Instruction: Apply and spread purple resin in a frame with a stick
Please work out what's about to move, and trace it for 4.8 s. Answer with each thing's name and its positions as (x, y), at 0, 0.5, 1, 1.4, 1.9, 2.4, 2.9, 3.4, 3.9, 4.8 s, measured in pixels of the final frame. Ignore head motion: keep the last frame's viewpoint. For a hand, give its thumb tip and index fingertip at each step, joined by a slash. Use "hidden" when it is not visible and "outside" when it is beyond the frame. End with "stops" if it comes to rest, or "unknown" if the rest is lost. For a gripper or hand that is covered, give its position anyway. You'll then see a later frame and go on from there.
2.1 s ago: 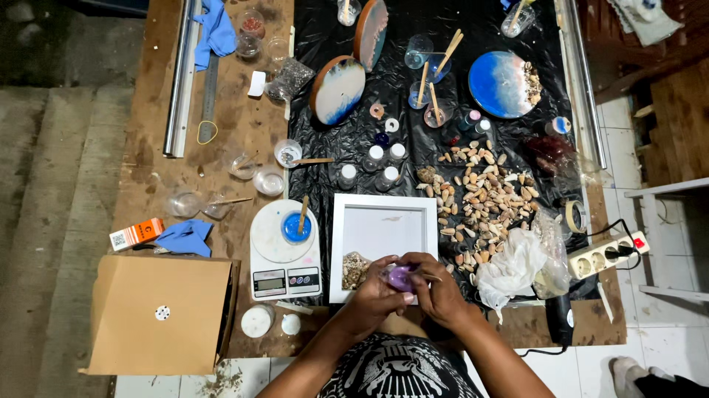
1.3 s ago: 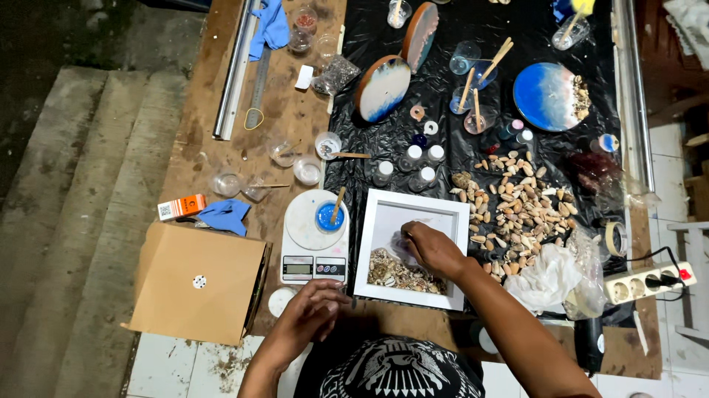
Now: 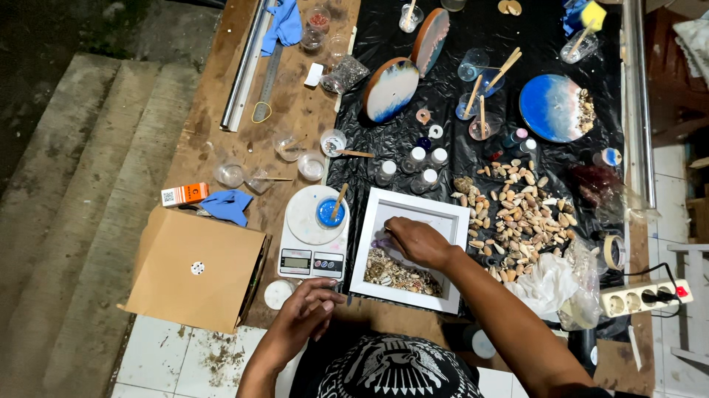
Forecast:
plastic cup of purple resin: (385, 241) (401, 244) (397, 245) (412, 253) (437, 260) (442, 263) (438, 261) (417, 254) (405, 248) (448, 267)
left hand: (330, 300)/(335, 286) (338, 299)/(345, 284) (339, 302)/(344, 288) (350, 302)/(354, 287) (353, 298)/(359, 282) (353, 299)/(359, 284) (354, 300)/(359, 284) (346, 300)/(351, 284) (340, 300)/(345, 283) (349, 302)/(354, 285)
right hand: (384, 239)/(390, 234) (403, 241)/(406, 239) (396, 250)/(401, 240) (415, 250)/(419, 249) (435, 263)/(442, 256) (445, 264)/(452, 262) (437, 262)/(445, 259) (421, 255)/(424, 254) (402, 254)/(405, 244) (453, 267)/(461, 267)

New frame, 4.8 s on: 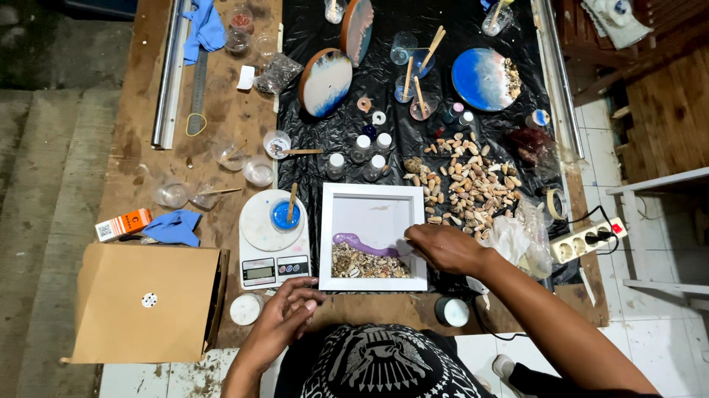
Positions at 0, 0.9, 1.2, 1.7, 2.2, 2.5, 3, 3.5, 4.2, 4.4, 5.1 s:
plastic cup of purple resin: (408, 248) (412, 254) (412, 253) (406, 245) (398, 237) (386, 236) (371, 234) (369, 231) (382, 241) (387, 245) (389, 243)
wooden stir stick: hidden hidden hidden hidden hidden hidden hidden (359, 217) hidden hidden (408, 229)
left hand: (313, 303)/(316, 284) (315, 302)/(319, 284) (315, 302)/(319, 284) (311, 302)/(315, 285) (309, 303)/(313, 286) (305, 304)/(311, 286) (304, 306)/(308, 287) (316, 298)/(318, 283) (331, 279)/(333, 270) (338, 279)/(341, 269) (394, 264)/(390, 250)
right hand: (412, 247)/(419, 246) (415, 256)/(423, 254) (416, 256)/(422, 252) (411, 244)/(416, 243) (399, 237)/(405, 234) (383, 236)/(391, 234) (369, 231)/(372, 230) (360, 227)/(367, 220) (379, 229)/(384, 226) (391, 230)/(391, 226) (409, 231)/(404, 224)

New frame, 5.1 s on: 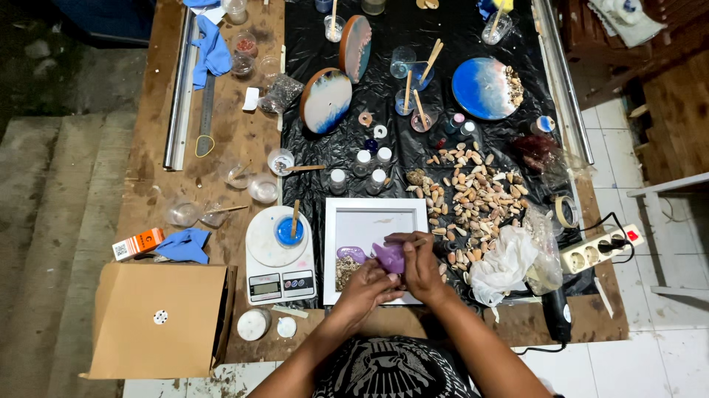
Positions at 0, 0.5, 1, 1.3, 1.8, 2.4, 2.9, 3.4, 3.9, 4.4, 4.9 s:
plastic cup of purple resin: (390, 256) (388, 260) (376, 263) (372, 264) (362, 266) (365, 265) (317, 277) (301, 291) stops
wooden stir stick: (408, 242) (419, 253) (416, 260) (405, 262) (405, 251) (399, 251) (386, 251) (365, 247) stops
left hand: (395, 278)/(392, 263) (389, 274)/(381, 255) (362, 265)/(373, 255) (357, 262)/(368, 250) (345, 258)/(361, 257) (349, 260)/(360, 258) (299, 274)/(318, 266) (282, 291)/(299, 281) (281, 292)/(296, 285) (281, 290)/(299, 282) (281, 290)/(301, 280)
right hand: (408, 244)/(404, 236) (414, 254)/(410, 251) (407, 266)/(404, 258) (401, 268)/(395, 261) (414, 258)/(409, 249) (408, 262)/(405, 250) (391, 252)/(392, 250) (368, 246)/(367, 244) stops

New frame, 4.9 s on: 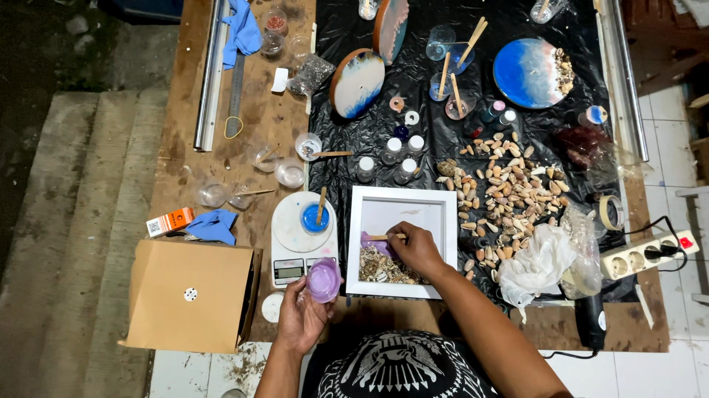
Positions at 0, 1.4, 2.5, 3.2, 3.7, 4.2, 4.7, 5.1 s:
wooden stir stick: (385, 237) (383, 243) (387, 233) (384, 233) (390, 236) (389, 236) (403, 231) (402, 233)
right hand: (390, 235)/(390, 236) (389, 243)/(388, 244) (395, 232)/(395, 233) (390, 231)/(390, 232) (398, 236)/(395, 234) (398, 235)/(395, 235) (413, 228)/(411, 229) (412, 228)/(406, 230)

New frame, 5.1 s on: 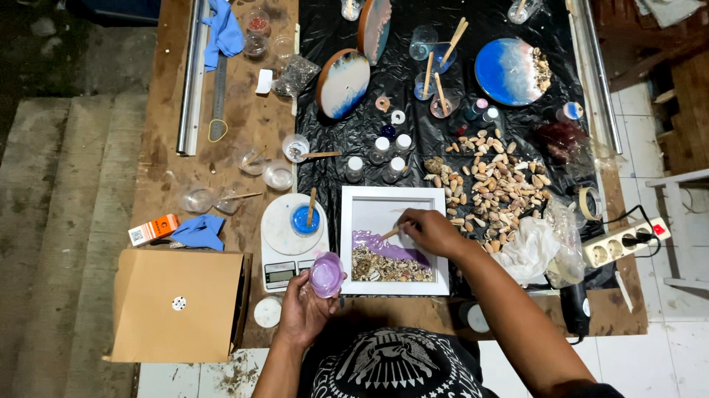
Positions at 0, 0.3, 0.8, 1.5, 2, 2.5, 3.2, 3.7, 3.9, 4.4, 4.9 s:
plastic cup of purple resin: (327, 275) (330, 277) (328, 280) (349, 281) (358, 288) (343, 275) (342, 281) stops
wooden stir stick: (393, 231) (394, 229) (399, 234) (420, 240) (422, 243) (419, 245) (426, 257) stops
left hand: (308, 272)/(328, 259) (311, 273)/(329, 268) (309, 276)/(333, 267) (331, 278)/(348, 271) (341, 287)/(360, 272) (324, 270)/(346, 263) (323, 275)/(345, 267) (327, 280)/(350, 267) stops
right hand: (403, 226)/(398, 228) (405, 224)/(401, 225) (404, 226)/(401, 227) (423, 233)/(422, 230) (424, 234)/(422, 233) (421, 238)/(420, 236) (417, 246)/(424, 245) (416, 252)/(413, 249) (419, 252)/(414, 250) stops

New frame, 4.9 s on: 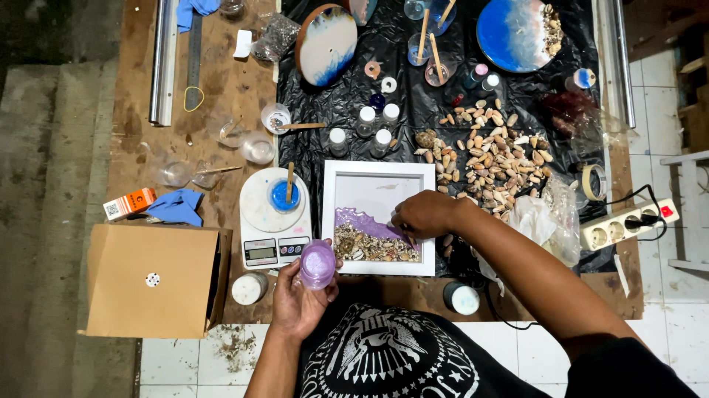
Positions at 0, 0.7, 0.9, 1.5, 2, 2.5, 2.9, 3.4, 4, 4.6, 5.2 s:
wooden stir stick: (411, 238) (410, 233) (410, 233) (411, 230) (411, 230) (400, 223) (387, 216) (373, 213) (364, 202) (358, 198) (396, 214)
right hand: (405, 231)/(403, 231) (401, 224)/(406, 225) (403, 224)/(406, 225) (402, 220)/(400, 218) (403, 221)/(407, 222) (395, 211)/(393, 211) (388, 207)/(384, 205) (369, 202)/(373, 201) (369, 195)/(369, 198) (368, 191)/(367, 193) (399, 202)/(399, 204)

